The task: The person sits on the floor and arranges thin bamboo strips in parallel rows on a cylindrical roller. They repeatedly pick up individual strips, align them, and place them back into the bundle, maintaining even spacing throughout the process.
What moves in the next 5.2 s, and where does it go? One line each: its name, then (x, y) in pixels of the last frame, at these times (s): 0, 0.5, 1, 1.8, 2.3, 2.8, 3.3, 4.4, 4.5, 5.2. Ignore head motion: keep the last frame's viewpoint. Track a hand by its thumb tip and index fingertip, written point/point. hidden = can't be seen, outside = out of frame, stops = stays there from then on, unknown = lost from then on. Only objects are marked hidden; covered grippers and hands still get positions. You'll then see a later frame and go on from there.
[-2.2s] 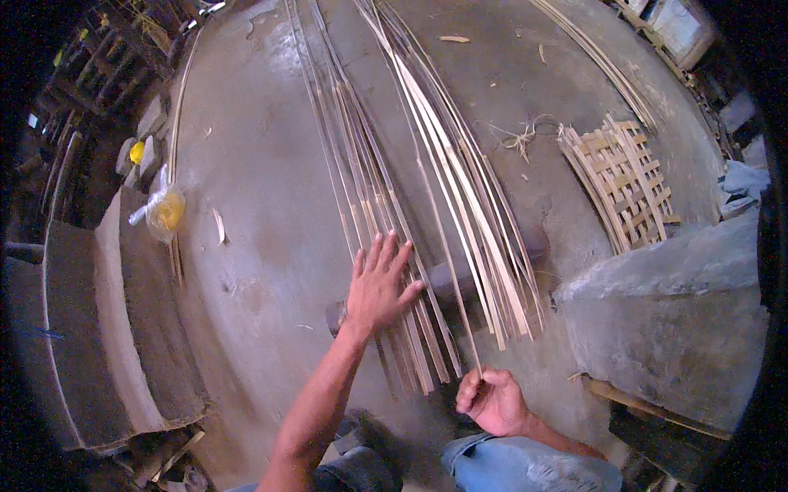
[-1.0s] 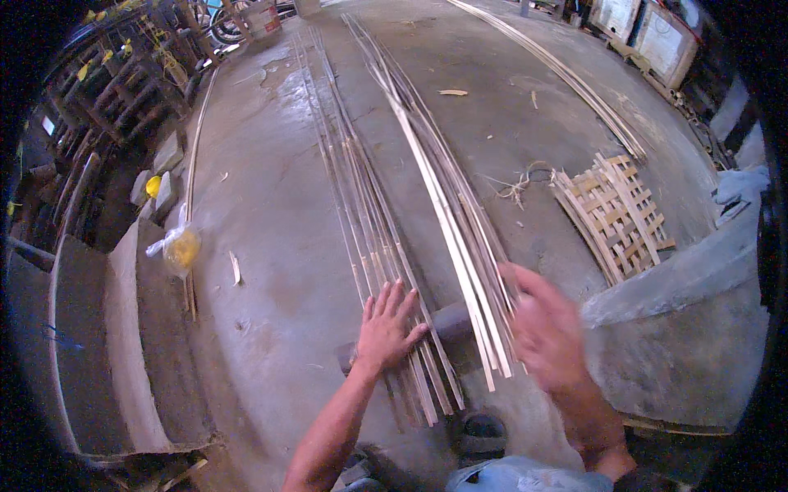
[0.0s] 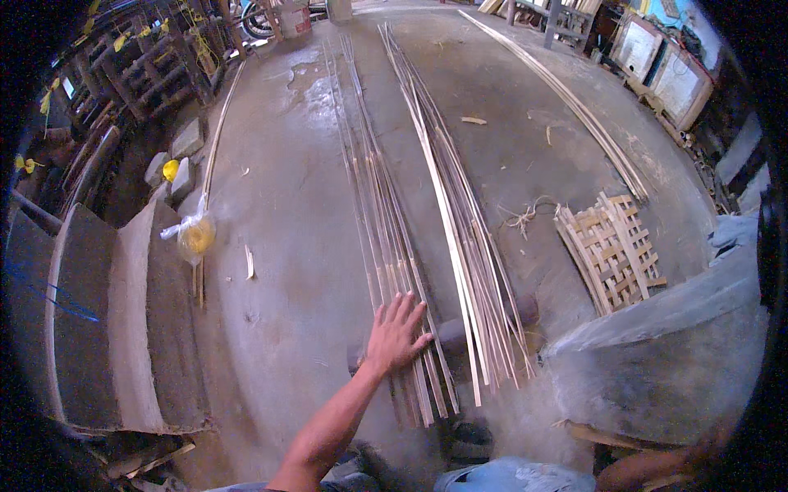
thin bamboo strip: (486, 115) (399, 170) (447, 273) (451, 311) (454, 319) (392, 335) (411, 339) (419, 345) (419, 345) hidden
thin bamboo strip: (445, 221) (445, 221) (445, 221) (445, 221) (445, 221) (445, 221) (445, 221) (445, 221) (445, 221) (466, 321)
right hand: (591, 356)/(589, 331) (443, 315)/(441, 299) outside (491, 402)/(494, 396) (486, 411)/(489, 400) (424, 448)/(424, 448) (435, 429)/(442, 423) (449, 421)/(445, 422) (448, 421)/(445, 422) (474, 410)/(469, 403)

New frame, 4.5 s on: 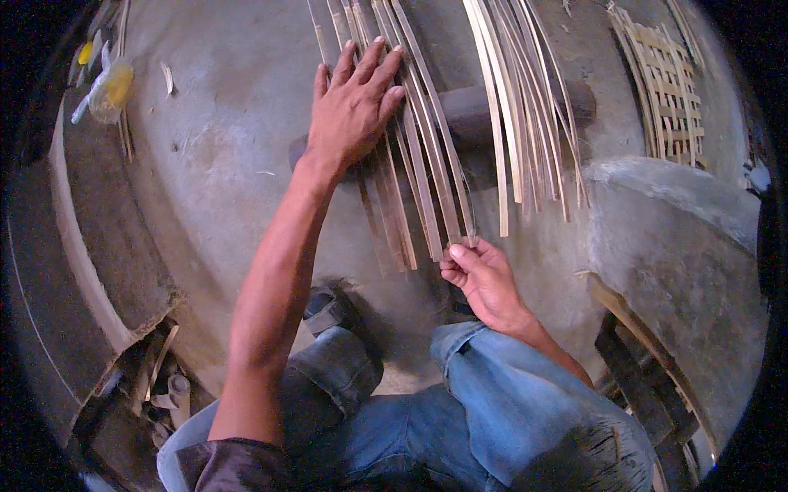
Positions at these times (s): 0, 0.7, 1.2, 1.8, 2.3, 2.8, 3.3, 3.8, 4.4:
thin bamboo strip: (495, 111) (497, 84) hidden outside (447, 70) (380, 109) (371, 123) (378, 127) (383, 132)
left hand: (400, 89)/(399, 50) (397, 90)/(393, 49) (408, 102)/(394, 55) (402, 104)/(392, 58) (406, 96)/(396, 52) (394, 86)/(383, 43) (366, 77)/(352, 46) (360, 77)/(344, 44) (374, 77)/(376, 42)
right hand: (456, 249)/(451, 248) (495, 237)/(488, 223) (508, 152)/(496, 105) (482, 173)/(480, 148) (481, 245)/(479, 231) (430, 296)/(426, 278) (411, 273)/(424, 264) (414, 266)/(427, 255) (426, 258)/(433, 243)

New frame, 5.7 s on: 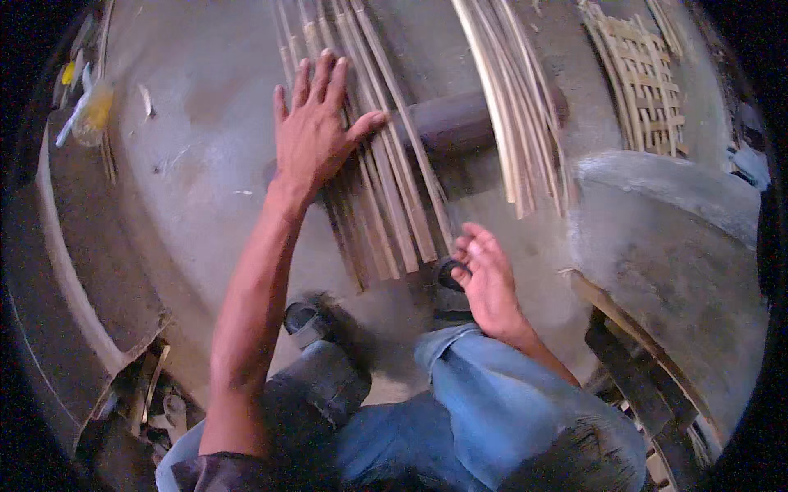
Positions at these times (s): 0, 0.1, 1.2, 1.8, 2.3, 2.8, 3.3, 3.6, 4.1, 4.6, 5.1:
thin bamboo strip: hidden hidden outside (426, 83) (403, 101) (406, 105) (384, 77) hidden hidden hidden hidden
thin bamboo strip: (491, 98) (491, 98) (491, 98) (491, 98) (491, 98) (491, 98) (475, 7) outside outside outside (416, 76)
left hand: (400, 108)/(360, 51) (390, 111)/(353, 55) (389, 119)/(378, 72) unknown
right hand: (467, 244)/(460, 232) (494, 229)/(482, 217) (473, 208)/(474, 180) (470, 248)/(467, 222) (446, 256)/(450, 249) (455, 246)/(456, 237) (534, 198)/(513, 205) (525, 251)/(507, 260) (476, 181)/(475, 149) (463, 189)/(466, 161) (466, 248)/(464, 241)

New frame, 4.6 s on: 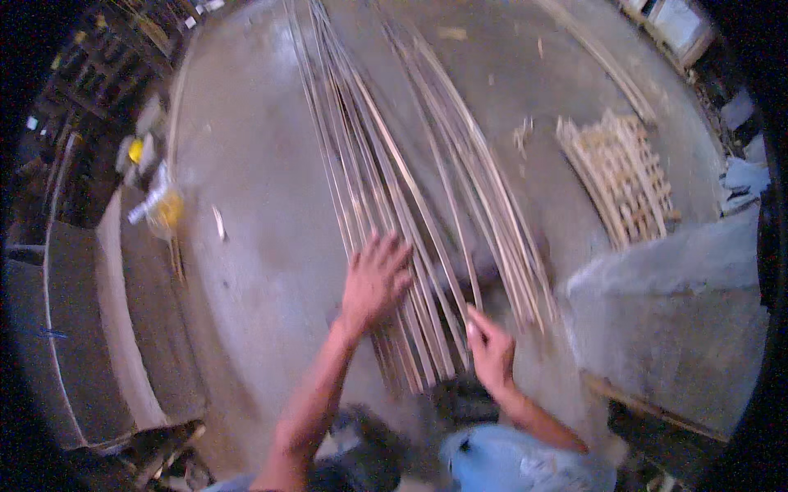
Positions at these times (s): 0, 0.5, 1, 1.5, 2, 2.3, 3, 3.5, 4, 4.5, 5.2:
thin bamboo strip: (403, 166) (426, 247) (388, 288) (378, 298) (365, 301) (366, 306) stops
left hand: (403, 276)/(402, 244) (403, 273)/(403, 242) (409, 273)/(369, 233) (358, 257)/(347, 226) (346, 249)/(337, 228) (344, 249)/(335, 228) (351, 251)/(357, 232) (353, 251)/(356, 231) (360, 252)/(352, 228) stops
right hand: (467, 327)/(468, 305) (474, 371)/(473, 366) (431, 409)/(432, 404) (412, 409)/(415, 403) (402, 404)/(403, 393) (402, 400)/(404, 389) (408, 396)/(407, 397) (397, 408)/(395, 403) (400, 400)/(398, 398) (406, 397)/(403, 397) (413, 395)/(412, 395)

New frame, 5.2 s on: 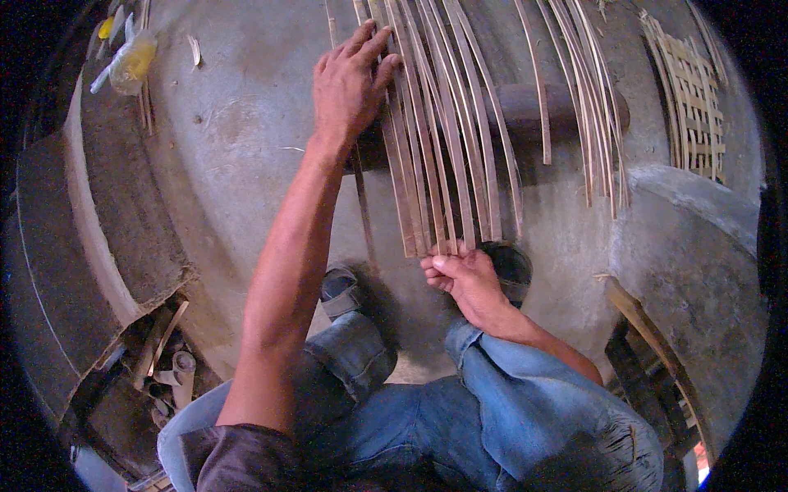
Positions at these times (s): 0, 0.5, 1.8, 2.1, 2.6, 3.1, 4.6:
thin bamboo strip: (539, 74) (539, 74) (533, 65) outside outside (487, 76) (469, 53)
left hand: (394, 57)/(386, 29) (410, 64)/(389, 26) (452, 102)/(452, 52) (456, 107)/(454, 58) (470, 118)/(454, 53) (470, 113)/(457, 50) (461, 117)/(450, 57)
right hand: (434, 256)/(431, 257) (456, 252)/(459, 239) (538, 186)/(529, 171) (551, 118)/(539, 99) (534, 203)/(533, 169) (523, 239)/(526, 220) (500, 206)/(485, 185)

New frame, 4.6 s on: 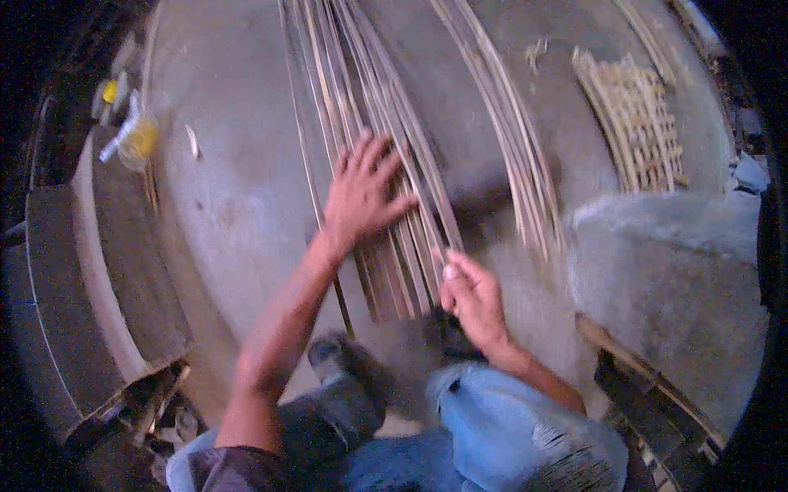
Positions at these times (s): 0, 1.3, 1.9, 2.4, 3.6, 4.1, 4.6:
thin bamboo strip: (416, 141) (416, 141) (442, 182) (444, 180) (453, 188) stops
thin bamboo strip: (396, 138) (411, 191) (426, 195) stops
left hand: (414, 199)/(401, 147) (387, 177)/(382, 141) (417, 185)/(412, 137) (412, 184)/(418, 145) (408, 182)/(423, 149) (412, 181)/(408, 138) (410, 182)/(416, 141)
right hand: (448, 273)/(436, 257) (442, 309)/(441, 302) (454, 302)/(458, 291) (463, 297)/(463, 290) (462, 297)/(460, 295) (462, 300)/(464, 286) (455, 306)/(456, 297)

